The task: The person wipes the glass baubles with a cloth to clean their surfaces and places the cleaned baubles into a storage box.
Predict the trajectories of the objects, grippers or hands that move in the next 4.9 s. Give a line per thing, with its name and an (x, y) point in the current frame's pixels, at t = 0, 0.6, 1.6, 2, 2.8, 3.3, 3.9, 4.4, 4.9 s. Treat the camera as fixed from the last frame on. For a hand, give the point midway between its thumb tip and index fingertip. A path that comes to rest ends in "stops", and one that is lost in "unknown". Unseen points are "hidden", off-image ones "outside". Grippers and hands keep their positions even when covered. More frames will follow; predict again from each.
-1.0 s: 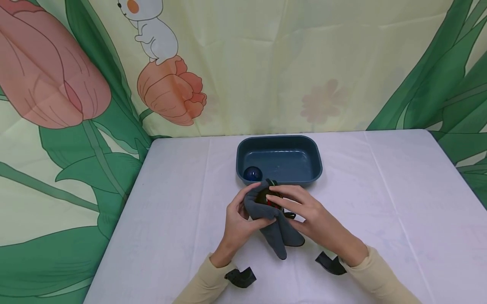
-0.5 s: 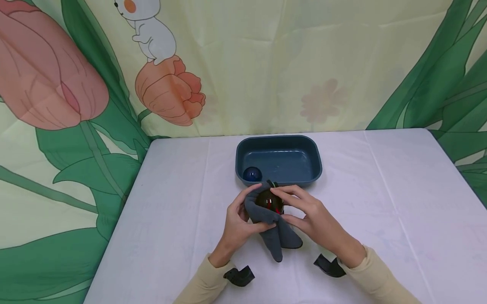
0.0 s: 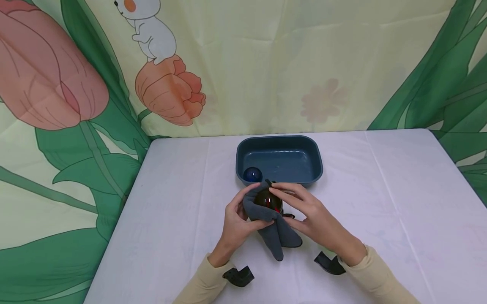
dark gray cloth: (269, 222) (269, 222) (268, 224) (268, 223) (263, 217) (259, 216) hidden hidden (257, 216)
red glass bauble: (268, 202) (269, 202) (271, 204) (274, 203) (280, 194) (283, 181) (286, 172) (285, 169) (283, 168)
left hand: (268, 202) (269, 202) (270, 204) (270, 203) (263, 200) (257, 202) unknown
right hand: (278, 208) (281, 206) (277, 210) (281, 208) (285, 198) (288, 186) (287, 175) (286, 170) (284, 169)

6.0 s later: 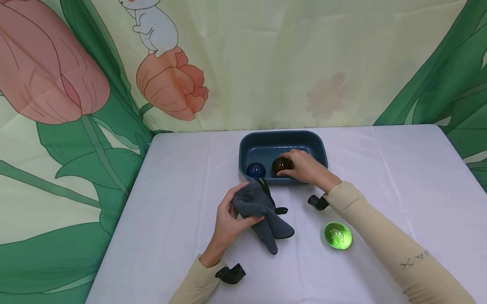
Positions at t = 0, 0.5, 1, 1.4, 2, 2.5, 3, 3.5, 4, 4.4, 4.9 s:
right hand: (282, 166) (282, 164) (288, 163) (296, 166) (312, 177) (323, 194) (330, 214) (335, 232) (334, 237) (336, 239) (336, 230)

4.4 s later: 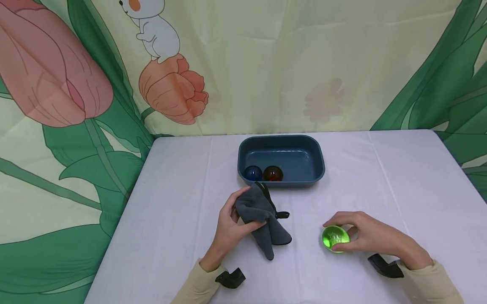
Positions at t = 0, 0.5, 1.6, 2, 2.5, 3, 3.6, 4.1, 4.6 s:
dark gray cloth: (260, 217) (260, 216) (265, 214) (270, 214) (275, 215) (277, 215) (275, 215) stops
green glass bauble: (336, 238) (335, 229) (311, 203) (300, 200) (288, 199) (281, 199) (278, 197) (271, 196) (273, 198)
left hand: (258, 204) (257, 203) (264, 202) (269, 200) (276, 199) (279, 197) (276, 197) (271, 196) (273, 200)
right hand: (332, 240) (332, 231) (312, 210) (301, 209) (290, 209) (283, 208) (280, 208) (285, 206) (286, 206)

